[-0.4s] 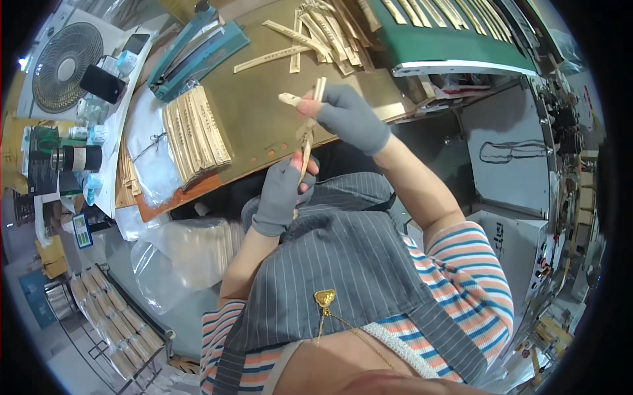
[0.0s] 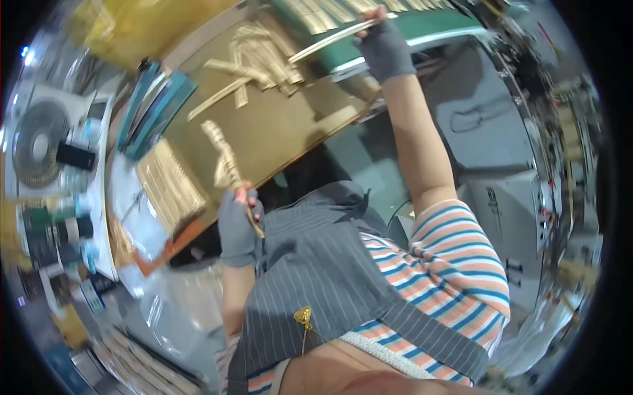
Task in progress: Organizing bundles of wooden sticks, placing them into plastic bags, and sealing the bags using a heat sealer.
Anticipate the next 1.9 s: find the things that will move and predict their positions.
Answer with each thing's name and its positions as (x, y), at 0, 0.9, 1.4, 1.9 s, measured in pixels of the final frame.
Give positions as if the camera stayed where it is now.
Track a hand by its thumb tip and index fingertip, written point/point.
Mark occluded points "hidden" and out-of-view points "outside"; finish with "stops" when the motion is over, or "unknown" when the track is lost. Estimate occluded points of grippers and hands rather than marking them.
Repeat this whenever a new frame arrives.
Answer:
left hand: (242, 190)/(252, 188) (93, 5)/(122, 4) (144, 195)/(147, 194) (122, 235)/(120, 236)
right hand: (382, 9)/(365, 15) (521, 117)/(536, 115) (412, 132)/(408, 126) (338, 134)/(334, 124)

